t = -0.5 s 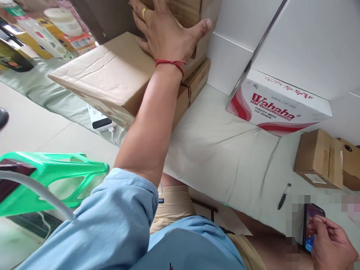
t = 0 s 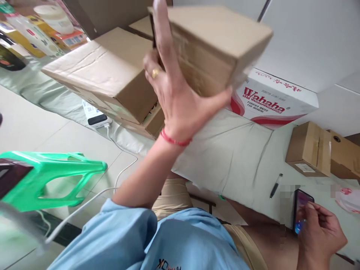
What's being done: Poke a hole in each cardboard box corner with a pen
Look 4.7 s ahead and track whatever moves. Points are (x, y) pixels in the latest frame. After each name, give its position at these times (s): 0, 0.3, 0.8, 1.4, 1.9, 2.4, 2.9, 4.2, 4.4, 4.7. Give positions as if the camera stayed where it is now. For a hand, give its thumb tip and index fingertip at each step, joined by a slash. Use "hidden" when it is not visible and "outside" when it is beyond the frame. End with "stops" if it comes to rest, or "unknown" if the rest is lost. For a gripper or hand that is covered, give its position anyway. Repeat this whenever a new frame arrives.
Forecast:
brown cardboard box with torn corner: (211, 49) (261, 158) (248, 179) (237, 172) (243, 173) (238, 176) (238, 175) (245, 177) (245, 166) (250, 168)
left hand: (235, 93)/outside (244, 171)/(210, 111) (217, 206)/(208, 148) (207, 200)/(210, 165) (212, 198)/(215, 164) (207, 177)/(206, 171) (207, 184)/(199, 169) (214, 184)/(211, 156) (219, 186)/(236, 169) (212, 191)/(234, 172)
right hand: (306, 203)/(311, 205) (315, 212)/(318, 211) (315, 193)/(284, 179) (268, 184)/(266, 179) (274, 186)/(269, 180) (264, 197)/(266, 178) (260, 207)/(268, 191) (288, 213)/(278, 189) (270, 204)/(266, 185) (266, 206)/(267, 190)

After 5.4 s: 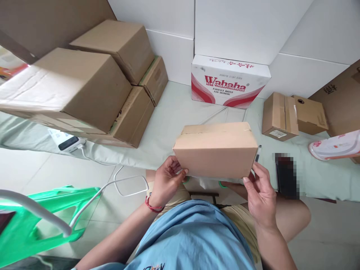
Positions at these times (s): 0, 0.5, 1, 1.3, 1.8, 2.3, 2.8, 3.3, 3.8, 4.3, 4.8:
brown cardboard box with torn corner: (217, 150) (200, 147) (218, 163) (220, 155) (226, 152) (206, 149) (206, 149) (207, 147) (204, 147) stops
black and clear pen: (258, 153) (258, 153) (258, 153) (258, 153) (258, 153) (258, 153) (258, 153) (267, 148) (230, 111) (215, 105) (257, 134)
left hand: (190, 171)/(184, 164) (183, 165)/(175, 158) (183, 169)/(181, 160) (183, 167)/(184, 155) (191, 186)/(202, 170) (209, 187)/(200, 175) (224, 197)/(220, 183) (223, 175)/(228, 156) (229, 175)/(228, 154) stops
right hand: (245, 178)/(249, 163) (236, 185)/(237, 172) (260, 178)/(247, 164) (255, 177)/(244, 171) (266, 152)/(259, 151) (218, 174)/(219, 181) (269, 159)/(257, 152) (261, 147)/(264, 148) (221, 117)/(225, 118) (226, 107)/(224, 116) (273, 127)/(269, 111)

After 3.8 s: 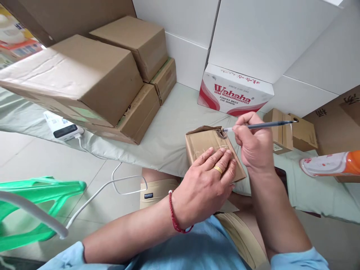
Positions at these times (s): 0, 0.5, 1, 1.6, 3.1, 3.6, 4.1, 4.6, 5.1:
brown cardboard box with torn corner: (213, 151) (211, 151) (211, 152) (211, 153) (207, 152) stops
black and clear pen: (259, 125) hidden (259, 146) hidden (224, 127) (225, 129) (228, 126) (237, 127) (237, 127)
right hand: (234, 127)/(238, 128) (242, 118)/(236, 125) (281, 142)/(278, 127) (246, 122)/(234, 132) (224, 125)/(225, 130) (225, 126)/(226, 131) (226, 125)/(228, 133) (230, 126)/(231, 135) (227, 127)/(228, 136)

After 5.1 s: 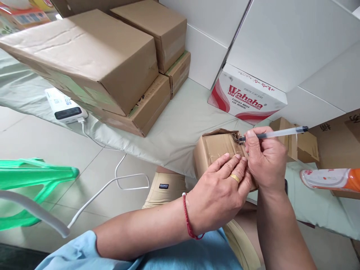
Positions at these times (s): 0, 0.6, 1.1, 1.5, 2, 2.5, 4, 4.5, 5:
brown cardboard box with torn corner: (220, 154) (221, 155) (223, 157) (222, 157) (226, 163) (232, 162) (208, 156) (248, 123) (257, 120)
black and clear pen: (273, 134) (283, 135) (283, 159) (263, 173) stops
black smartphone: (286, 185) hidden hidden hidden (278, 191) (277, 191) (277, 200) (280, 197) (263, 172)
left hand: (247, 188)/(250, 169) (248, 186)/(250, 168) (247, 189)/(249, 171) (218, 185)/(233, 182) (213, 195)/(226, 177) (245, 197)/(241, 141) (214, 171)/(204, 134) (244, 136)/(252, 108) (242, 137)/(253, 129)
right hand: (249, 132)/(247, 141) (256, 131)/(253, 139) (268, 150)/(265, 144) (268, 178)/(269, 167) (270, 191)/(290, 198) (270, 190)/(284, 203) (270, 200)/(281, 205) (273, 197)/(285, 200) (257, 178)/(268, 171)

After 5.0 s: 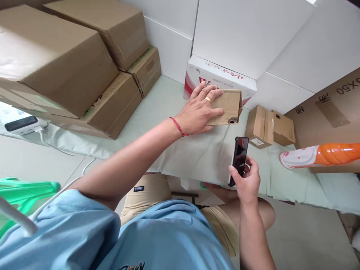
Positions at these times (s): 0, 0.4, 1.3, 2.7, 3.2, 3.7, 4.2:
brown cardboard box with torn corner: (223, 109) (227, 116) (227, 115) (212, 160) (258, 136) (287, 120) (284, 121)
black smartphone: (238, 160) (241, 148) (235, 146) (260, 176) stops
left hand: (211, 127)/(220, 118) (214, 131)/(223, 123) (217, 128)/(222, 121) (189, 153)/(193, 140) (171, 156)/(173, 153) (171, 156)/(174, 156) (171, 156)/(174, 156)
right hand: (231, 165)/(243, 158) (225, 155)/(249, 149) (218, 153)/(246, 146) (234, 184)/(232, 169) unknown

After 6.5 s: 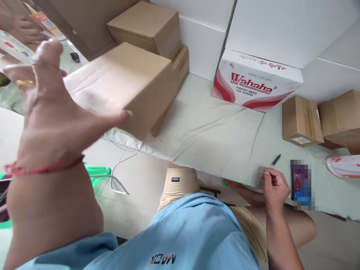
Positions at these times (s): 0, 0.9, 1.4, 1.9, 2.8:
plain brown cardboard box: (124, 90) (230, 160) (240, 157) (229, 156) (228, 154)
left hand: (146, 133)/(64, 47) (192, 175)/(199, 167) (222, 202)/(226, 177) (204, 170)/(202, 163) (184, 149)/(201, 153)
right hand: (266, 171)/(264, 171) (267, 173)/(260, 166) (277, 168)/(266, 165) (262, 178)/(260, 162) (254, 192)/(274, 180)

